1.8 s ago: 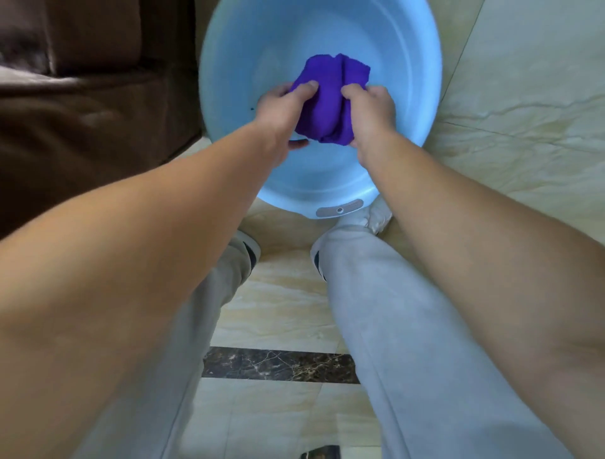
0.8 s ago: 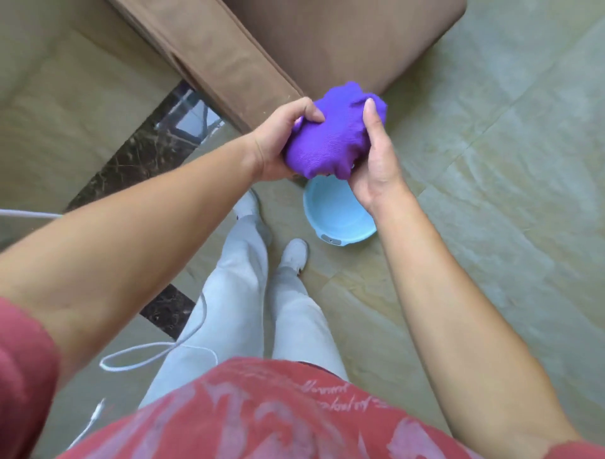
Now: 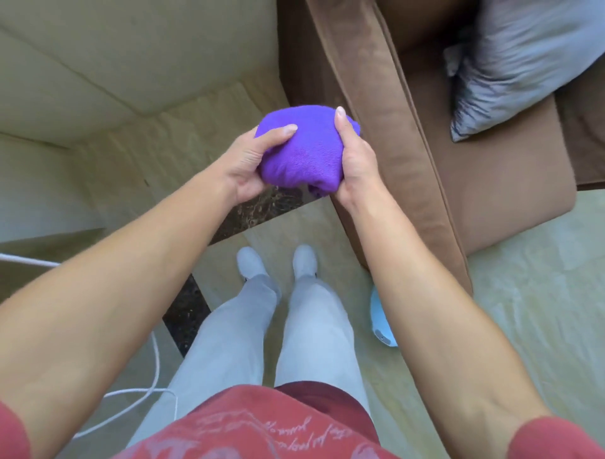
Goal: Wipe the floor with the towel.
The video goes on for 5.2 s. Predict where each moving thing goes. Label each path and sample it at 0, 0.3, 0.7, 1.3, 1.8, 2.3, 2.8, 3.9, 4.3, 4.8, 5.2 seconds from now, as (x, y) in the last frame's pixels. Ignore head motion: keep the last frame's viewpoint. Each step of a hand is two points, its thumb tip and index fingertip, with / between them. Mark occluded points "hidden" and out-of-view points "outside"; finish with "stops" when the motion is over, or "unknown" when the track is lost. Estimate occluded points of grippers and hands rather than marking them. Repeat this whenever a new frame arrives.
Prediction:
purple towel: (304, 150) (269, 94) (245, 98) (232, 100) (262, 85) (207, 108) (198, 110) (80, 154) (103, 192) (106, 207) (108, 209)
left hand: (295, 134)/(297, 129) (254, 88)/(246, 72) (233, 95)/(231, 89) (217, 114)/(203, 104) (207, 159)/(186, 143) (196, 172)/(179, 156) (170, 184)/(144, 173) (158, 212)/(131, 203) (147, 225)/(127, 223) (152, 254)/(129, 260) (156, 254)/(130, 260)
right hand: (334, 114)/(319, 130) (282, 66)/(286, 73) (252, 94)/(248, 83) (234, 89)/(236, 76) (246, 94)/(251, 83) (190, 126)/(191, 111) (197, 123)/(191, 109) (86, 169)/(76, 159) (115, 205)/(100, 206) (119, 215)/(103, 217) (121, 216)/(104, 217)

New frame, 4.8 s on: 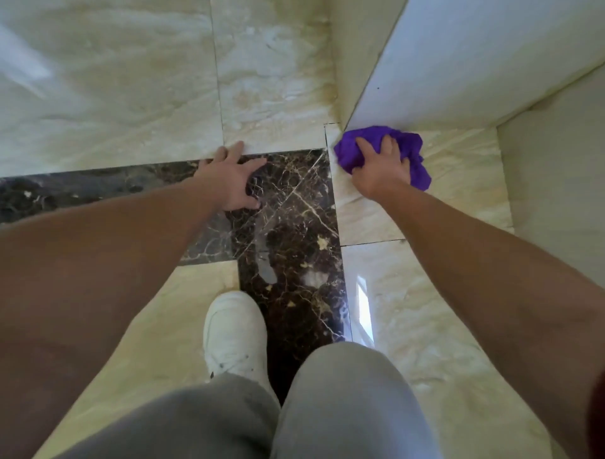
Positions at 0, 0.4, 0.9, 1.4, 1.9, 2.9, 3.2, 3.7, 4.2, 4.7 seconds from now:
purple towel: (382, 153) (377, 156) (318, 139) (310, 108) (303, 49) outside outside outside outside outside
left hand: (262, 203)/(263, 153) (258, 211)/(263, 155) (243, 172)/(255, 125) (232, 80)/(228, 31) (229, 43)/(221, 14) outside outside outside outside outside
right hand: (358, 169)/(362, 139) (356, 173)/(360, 140) (292, 152)/(305, 119) (284, 109)/(310, 89) (278, 47)/(298, 33) outside outside outside outside outside

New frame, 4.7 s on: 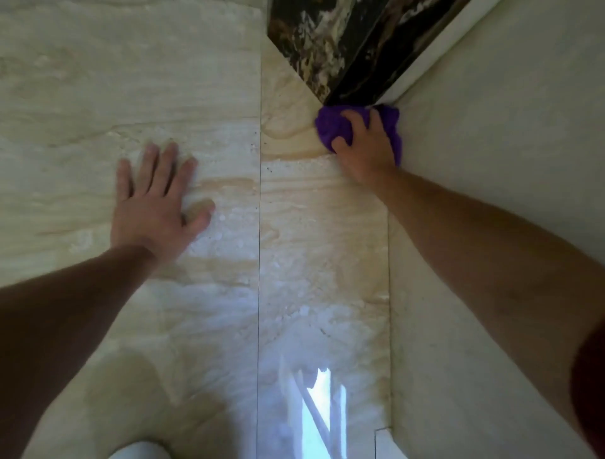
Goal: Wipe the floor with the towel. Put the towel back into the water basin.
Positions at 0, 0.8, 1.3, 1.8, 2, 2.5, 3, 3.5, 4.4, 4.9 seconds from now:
purple towel: (359, 132) outside hidden hidden hidden hidden hidden hidden hidden outside
left hand: (210, 203)/(188, 159) (190, 428)/(209, 371) unknown
right hand: (337, 137)/(347, 115) outside/(354, 450) unknown

